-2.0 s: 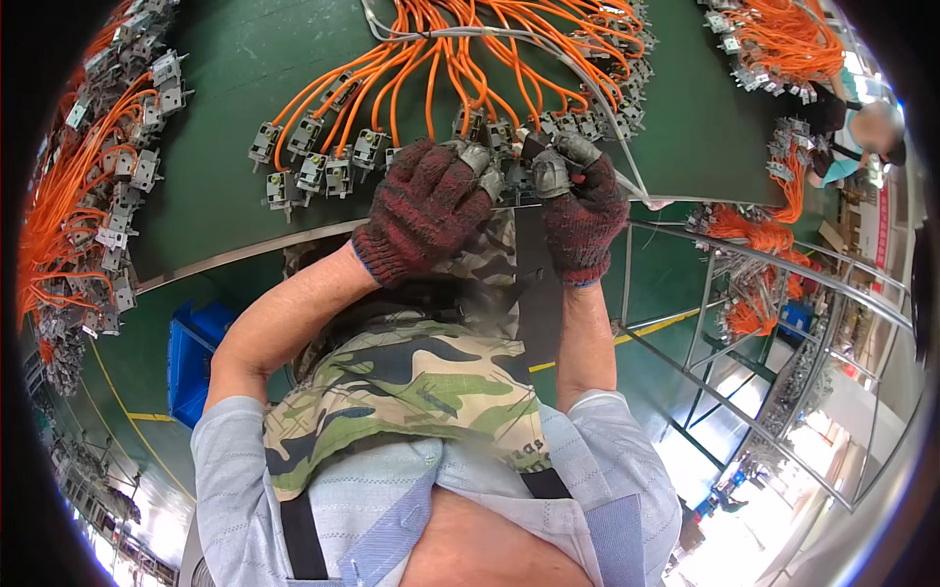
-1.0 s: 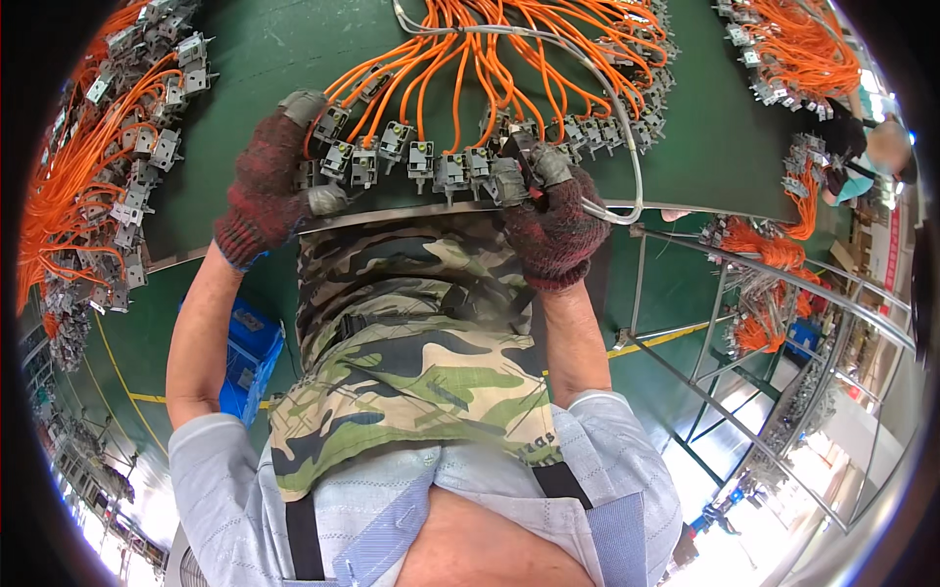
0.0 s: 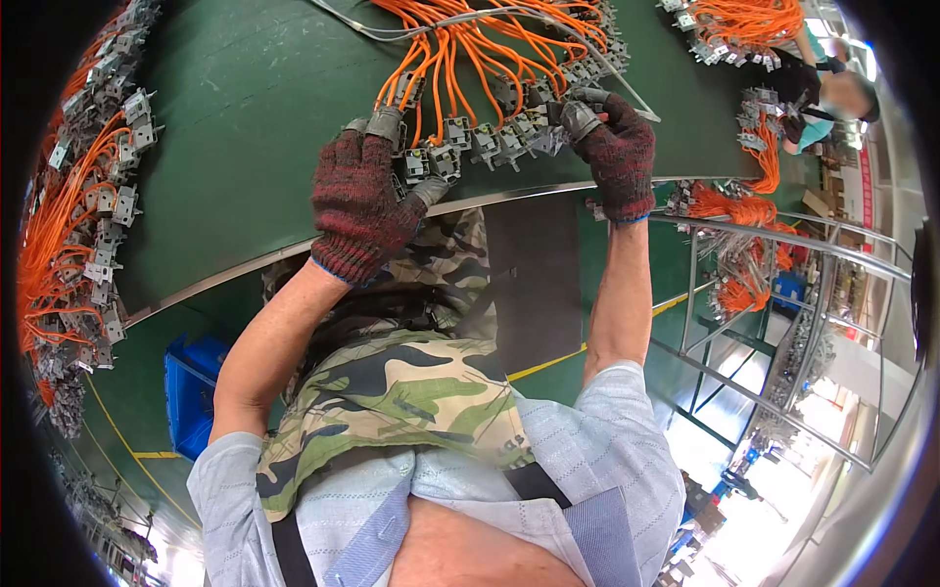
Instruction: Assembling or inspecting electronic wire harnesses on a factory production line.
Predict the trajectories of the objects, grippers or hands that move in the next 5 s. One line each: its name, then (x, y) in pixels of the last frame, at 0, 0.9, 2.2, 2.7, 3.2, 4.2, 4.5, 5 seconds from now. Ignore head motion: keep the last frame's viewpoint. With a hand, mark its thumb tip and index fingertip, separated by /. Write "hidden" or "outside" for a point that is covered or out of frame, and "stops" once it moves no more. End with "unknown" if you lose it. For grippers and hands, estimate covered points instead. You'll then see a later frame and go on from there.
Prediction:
red and black test probe with grey cable: (564, 113) (570, 116) (528, 134) (501, 135) (490, 168) (459, 153) (441, 147) (435, 149)
right hand: (572, 110)/(572, 99) (571, 118)/(572, 104) (530, 132)/(532, 119) (505, 136)/(517, 116) (499, 184)/(514, 161) (456, 161)/(472, 134) (438, 161)/(461, 129) (430, 171)/(454, 137)

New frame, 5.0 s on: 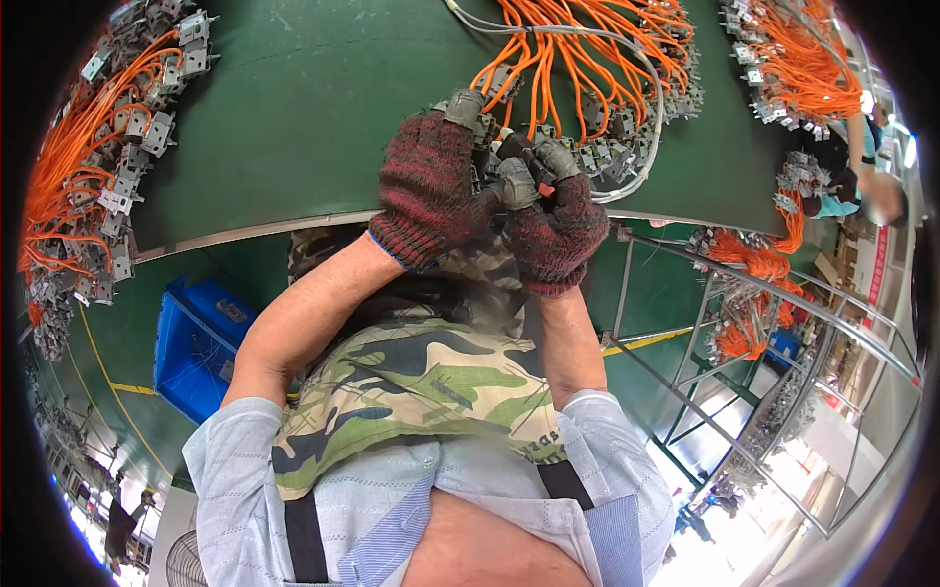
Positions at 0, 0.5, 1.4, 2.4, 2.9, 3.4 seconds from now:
bundle of orange wires with metal connectors: (576, 66) (578, 58) (574, 71) (577, 65) (577, 65) (563, 15)
red and black test probe with grey cable: (517, 153) (548, 119) (541, 156) (493, 170) (489, 168) (533, 155)
left hand: (503, 185)/(471, 101) (498, 192)/(475, 101) (496, 203)/(463, 96) (461, 185)/(451, 96) (453, 163)/(453, 103) (448, 151)/(449, 100)
right hand: (508, 173)/(538, 146) (536, 125)/(569, 111) (548, 162)/(569, 136) (497, 174)/(518, 143) (493, 171)/(510, 144) (525, 152)/(538, 122)

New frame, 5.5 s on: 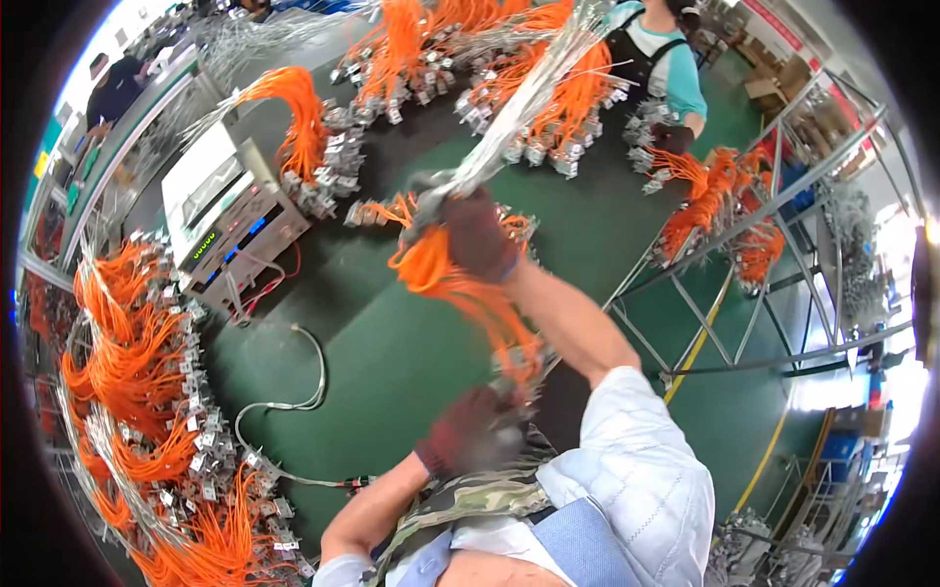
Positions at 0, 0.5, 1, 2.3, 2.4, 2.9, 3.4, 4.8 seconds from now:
bundle of orange wires with metal connectors: (455, 279) (645, 182) (582, 127) outside stops
bundle of orange wires with metal connectors: hidden hidden hidden (181, 558) (180, 551) (212, 564) (212, 558) outside
bundle of orange wires with white leads: hidden hidden hidden (215, 540) (214, 548) (222, 561) (224, 552) (194, 477)
left hand: (510, 431)/(503, 385) (492, 348)/(482, 327) (447, 343)/(426, 323) (179, 550)/(153, 559) (181, 542)/(152, 550) (175, 539)/(150, 534) (184, 537)/(184, 529) outside
right hand: (453, 192)/(428, 182) (617, 107)/(607, 90) (556, 61)/(564, 50) (171, 521)/(171, 517) (179, 536)/(174, 530) (175, 545)/(180, 546) (171, 530)/(177, 532) (131, 464)/(135, 467)

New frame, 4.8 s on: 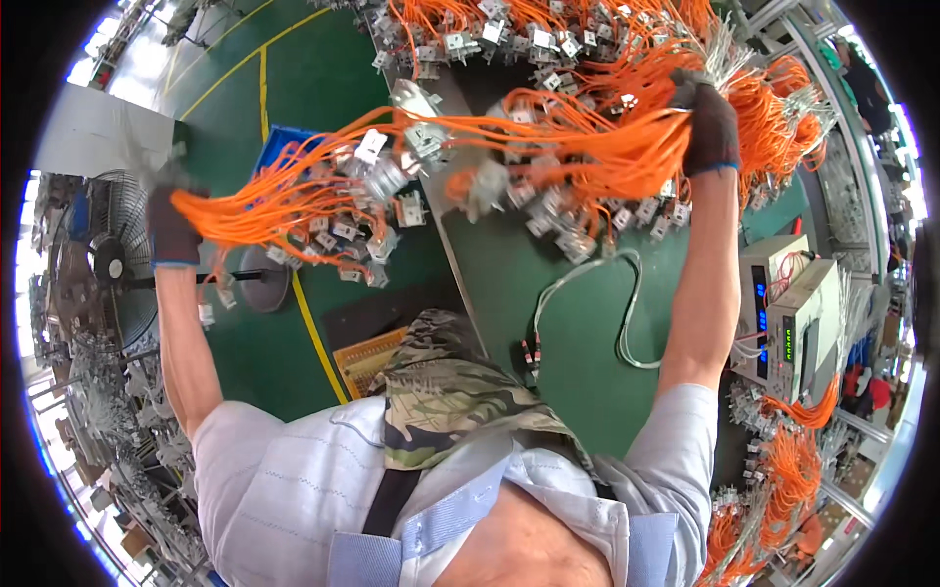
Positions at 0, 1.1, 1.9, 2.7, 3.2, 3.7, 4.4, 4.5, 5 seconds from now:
bundle of orange wires with metal connectors: (279, 205) (360, 365) outside (653, 577) (652, 438) (635, 419) (633, 462) (635, 465) (634, 451)
bundle of orange wires with white leads: (624, 154) (668, 228) hidden hidden hidden hidden hidden hidden hidden
left hand: (183, 178)/(196, 169) (218, 286)/(250, 230) unknown
right hand: (681, 75)/(668, 71) (621, 305)/(592, 187) outside outside (651, 348)/(660, 351) (630, 337)/(640, 336) (625, 361)/(641, 353) (629, 364)/(647, 360) (650, 349)/(654, 347)

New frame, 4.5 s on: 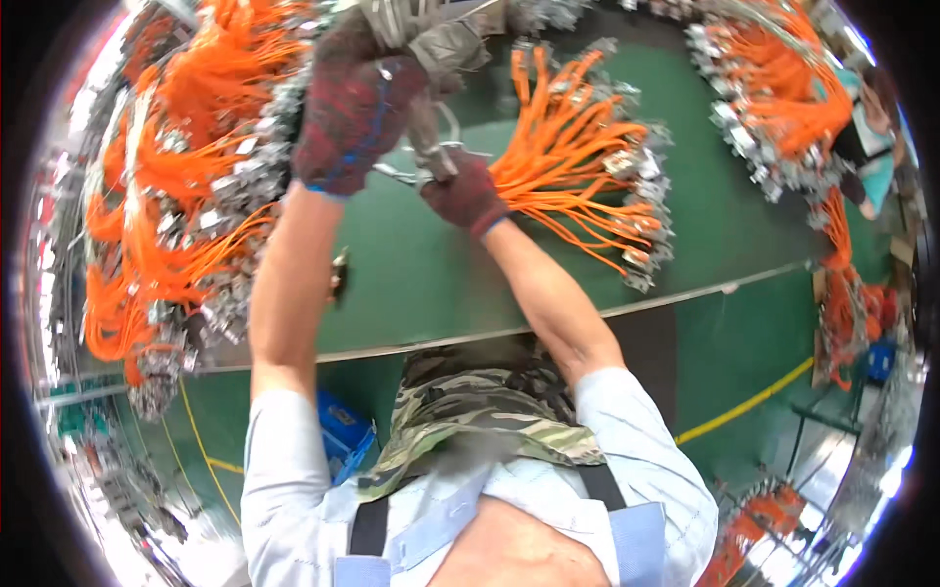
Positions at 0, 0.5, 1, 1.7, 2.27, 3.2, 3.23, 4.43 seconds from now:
bundle of orange wires with metal connectors: (555, 161) (554, 163) (559, 170) (519, 149) (524, 153) (509, 175) (506, 171) (509, 148)
left hand: (440, 51)/(441, 35) (625, 36)/(612, 38) (425, 39)/outside (448, 88)/(430, 82) (467, 109)/(446, 90) (515, 284)/(530, 271) (510, 285)/(524, 274) (539, 200)/(554, 189)
right hand: (422, 178)/(420, 153) (407, 151)/(412, 144) (441, 184)/(455, 150) (476, 322)/(497, 269) (567, 236)/(606, 195) (570, 233)/(580, 198) (569, 236)/(577, 200) (557, 274)/(580, 236)

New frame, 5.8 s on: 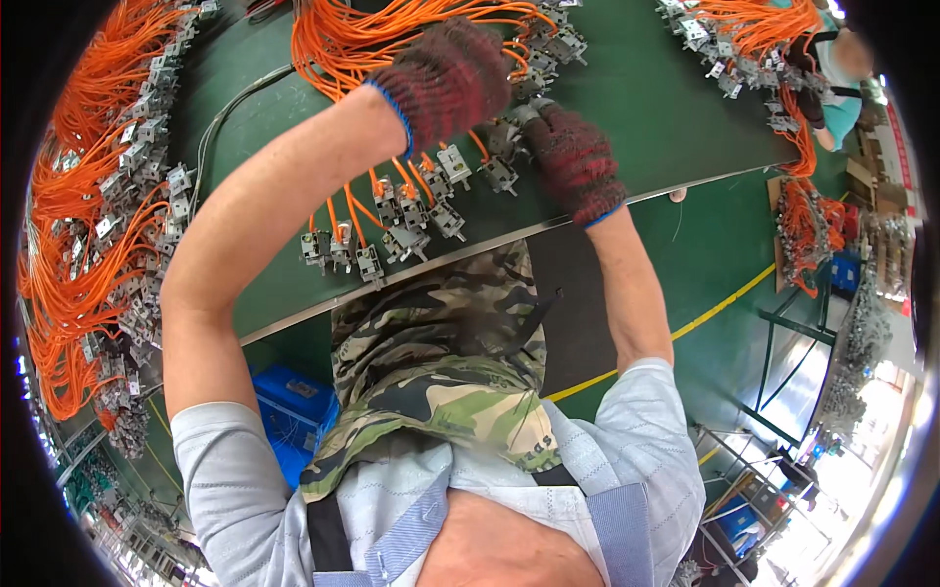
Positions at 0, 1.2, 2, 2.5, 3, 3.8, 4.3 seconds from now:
bundle of orange wires with metal connectors: (389, 66) (399, 59) (395, 89) (393, 80) (396, 68) (416, 40) (429, 41)
left hand: (467, 80)/(468, 72) (459, 65)/(462, 58) (484, 97)/(485, 62) (389, 202)/(395, 178) (412, 172)/(415, 141) (399, 158)/(407, 145) (372, 119)/(385, 106)
right hand: (533, 149)/(527, 116) (516, 125)/(524, 92) (480, 205)/(475, 162) (481, 179)/(472, 160) (470, 146)/(459, 123) (436, 218)/(438, 196) (410, 188)/(410, 165)

